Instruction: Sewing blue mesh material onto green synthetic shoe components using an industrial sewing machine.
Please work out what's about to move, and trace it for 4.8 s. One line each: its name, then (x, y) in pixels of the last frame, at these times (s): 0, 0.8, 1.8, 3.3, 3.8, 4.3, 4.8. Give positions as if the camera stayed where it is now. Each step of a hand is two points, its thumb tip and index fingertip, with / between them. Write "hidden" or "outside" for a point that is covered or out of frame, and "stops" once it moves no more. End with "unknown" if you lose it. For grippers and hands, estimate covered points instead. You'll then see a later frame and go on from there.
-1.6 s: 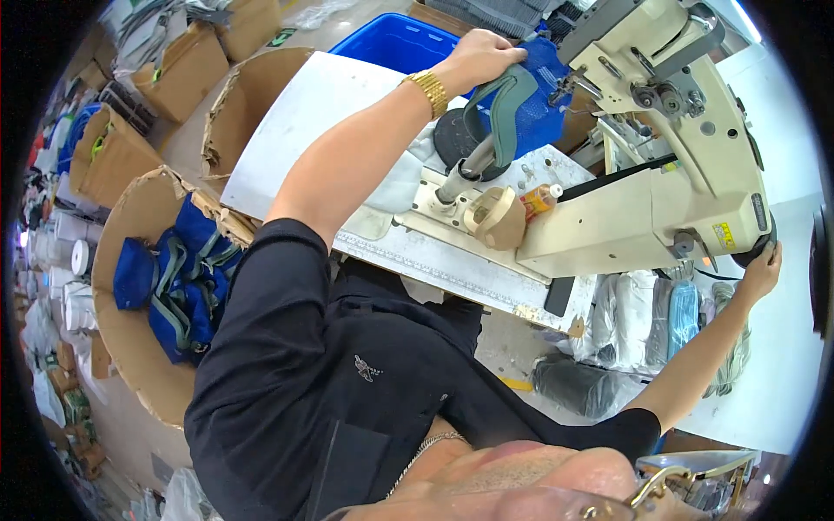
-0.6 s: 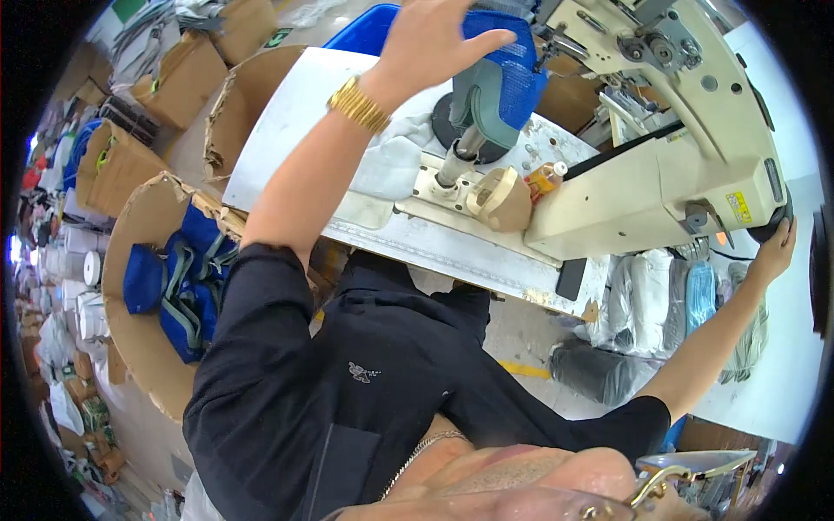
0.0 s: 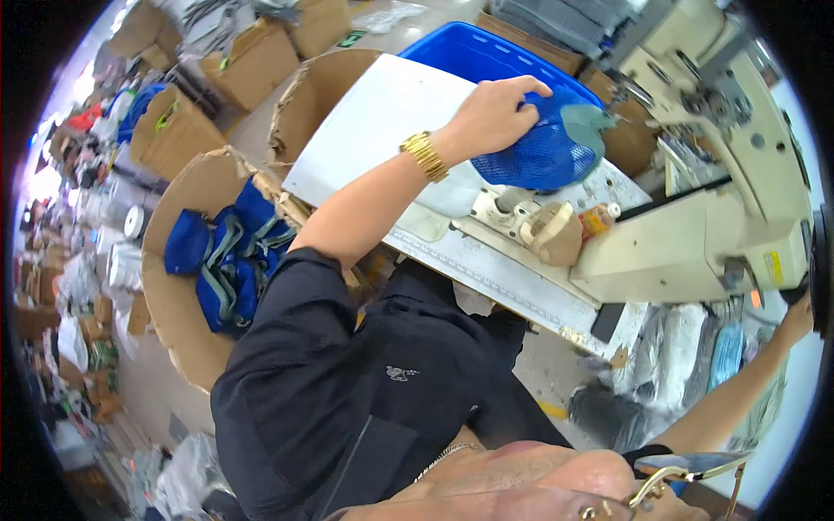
blue mesh piece with green trim: (545, 141) (547, 162) (552, 177) (546, 163) (545, 159) (536, 153) (543, 170)
left hand: (532, 108)/(545, 92) (578, 138)/(581, 111) (572, 151)/(583, 121) (572, 147)/(579, 104) (573, 144)/(580, 102) (565, 135)/(573, 98) (584, 142)/(584, 118)

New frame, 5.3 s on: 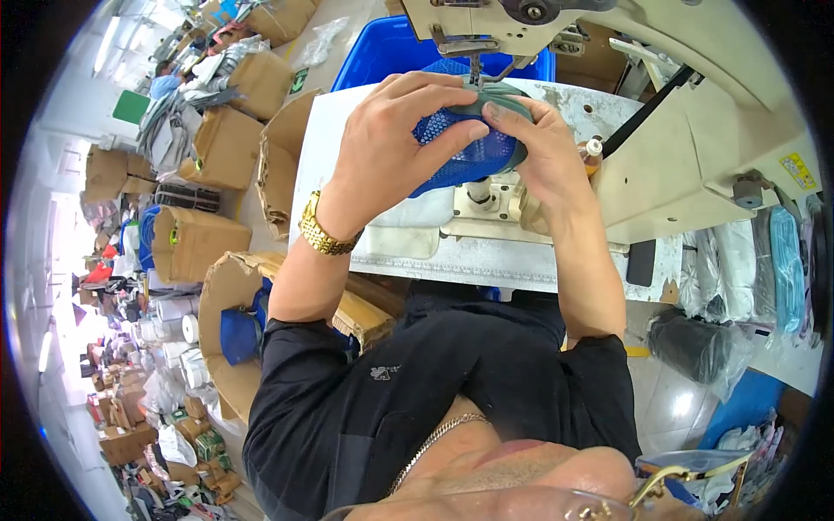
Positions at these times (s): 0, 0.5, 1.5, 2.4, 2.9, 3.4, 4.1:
blue mesh piece with green trim: (467, 137) (480, 137) (463, 134) (464, 127) (471, 123) (480, 116) (477, 96)
left hand: (471, 127)/(466, 99) (474, 121)/(470, 104) (469, 111)/(469, 91) (469, 97)/(470, 77) (470, 100)/(467, 82) (476, 101)/(465, 80) (472, 112)/(468, 81)

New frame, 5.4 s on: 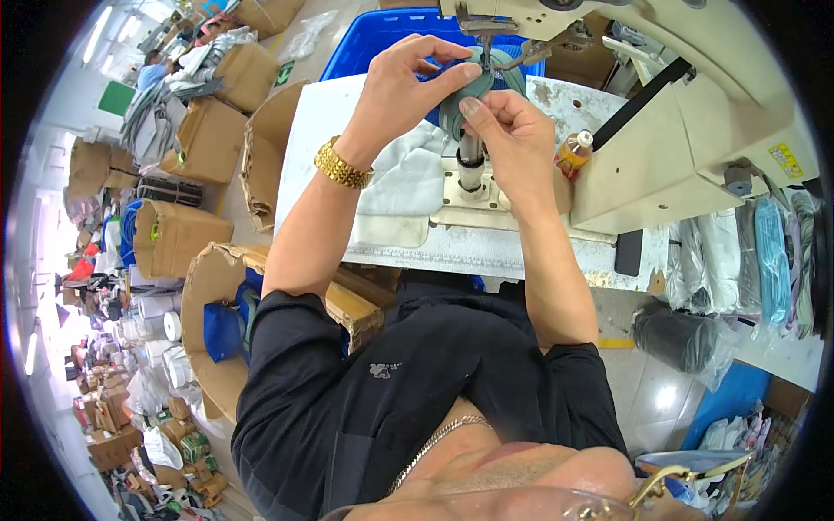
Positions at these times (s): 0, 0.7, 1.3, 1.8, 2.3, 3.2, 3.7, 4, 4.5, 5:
blue mesh piece with green trim: (476, 78) (462, 85) (448, 109) (446, 136) (438, 134) (436, 106) (439, 107) (437, 109) (436, 109) (431, 113)
left hand: (472, 73)/(466, 57) (467, 73)/(456, 61) (469, 86)/(471, 67) (465, 90)/(471, 63) (468, 89)/(470, 58) (465, 115)/(473, 73) (473, 104)/(472, 64) (474, 94)/(473, 56) (475, 84)/(473, 51) (473, 85)/(473, 48)
right hand: (464, 103)/(469, 111) (476, 96)/(477, 103) (460, 130)/(466, 99) (464, 148)/(469, 99) (468, 146)/(472, 98) (467, 136)/(468, 100) (478, 121)/(471, 99) (478, 112)/(471, 94) (490, 94)/(475, 94) (489, 88)/(478, 93)

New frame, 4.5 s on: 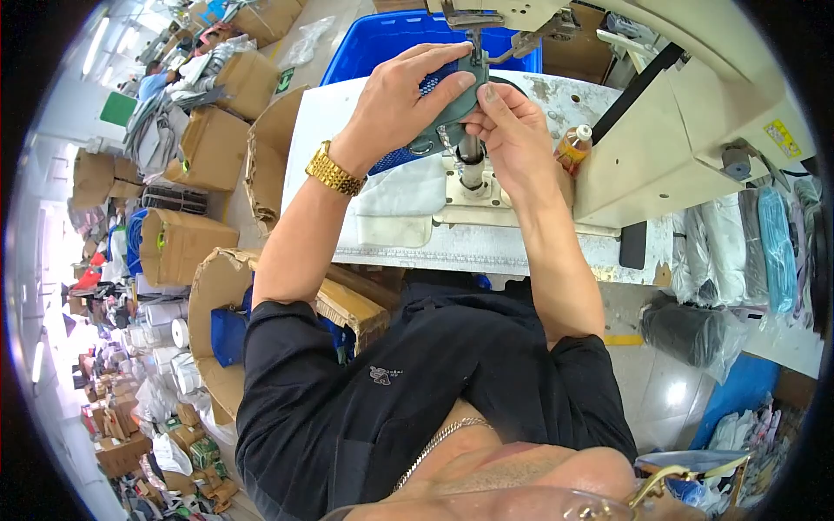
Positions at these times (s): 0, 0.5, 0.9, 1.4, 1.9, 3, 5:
blue mesh piece with green trim: (433, 107) (428, 111) (423, 114) (414, 120) (429, 133) (462, 142) (460, 140)
left hand: (469, 80)/(466, 48) (467, 82)/(467, 46) (464, 75)/(467, 46) (455, 63)/(473, 44) (458, 67)/(473, 49) (501, 120)/(465, 42) (503, 93)/(482, 64)
right hand: (485, 90)/(471, 91) (484, 83)/(473, 89) (477, 87)/(471, 88) (480, 73)/(479, 79) (487, 70)/(483, 75) (511, 74)/(496, 71) (805, 191)/(801, 179)

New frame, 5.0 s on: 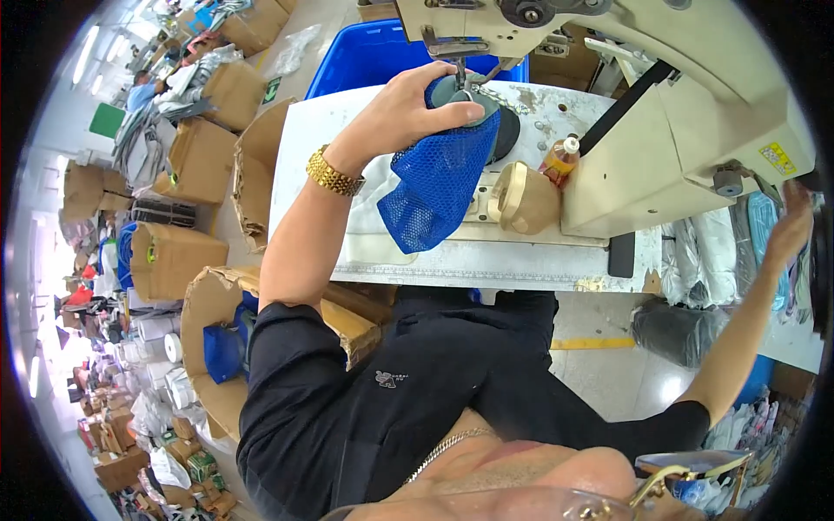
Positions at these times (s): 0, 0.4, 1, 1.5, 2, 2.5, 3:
blue mesh piece with green trim: (440, 163) (432, 161) (429, 159) (422, 150) (444, 135) (440, 141) (439, 142)
left hand: (483, 114)/(462, 81) (463, 114)/(439, 70) (432, 120)/(433, 94) (437, 104)/(424, 83) (453, 116)/(431, 103) (434, 107)/(425, 93) (434, 101)/(430, 80)
right hand: (798, 192)/(793, 178) (802, 202)/(795, 184) (478, 105)/(467, 94) (463, 104)/(457, 95) (468, 85)/(457, 105) (463, 96)/(457, 107) (466, 98)/(461, 104)

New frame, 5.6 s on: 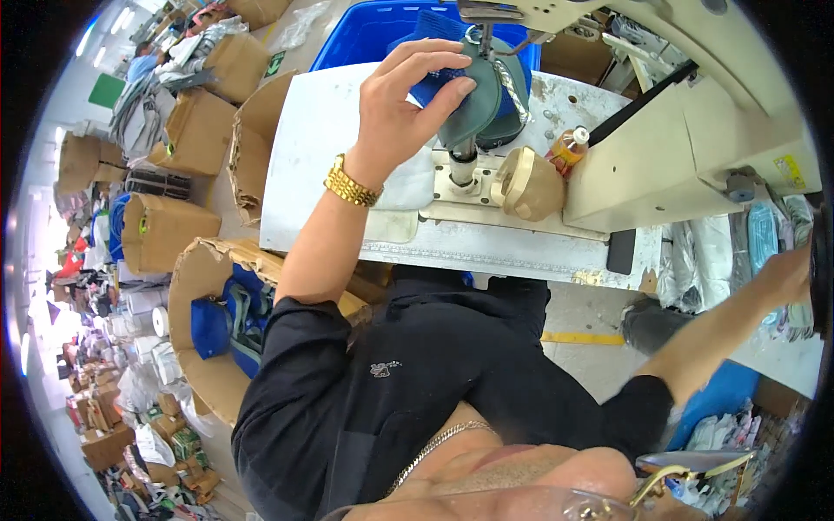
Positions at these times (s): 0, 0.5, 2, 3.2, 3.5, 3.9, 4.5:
blue mesh piece with green trim: (469, 85) (450, 85) (457, 87) (434, 101) (432, 104) (427, 124) (427, 139)
left hand: (447, 91)/(439, 71) (455, 92)/(452, 69) (462, 67)/(463, 52) (462, 59)/(450, 52) (450, 62)/(446, 48) (447, 86)/(459, 63) (451, 89)/(455, 57)

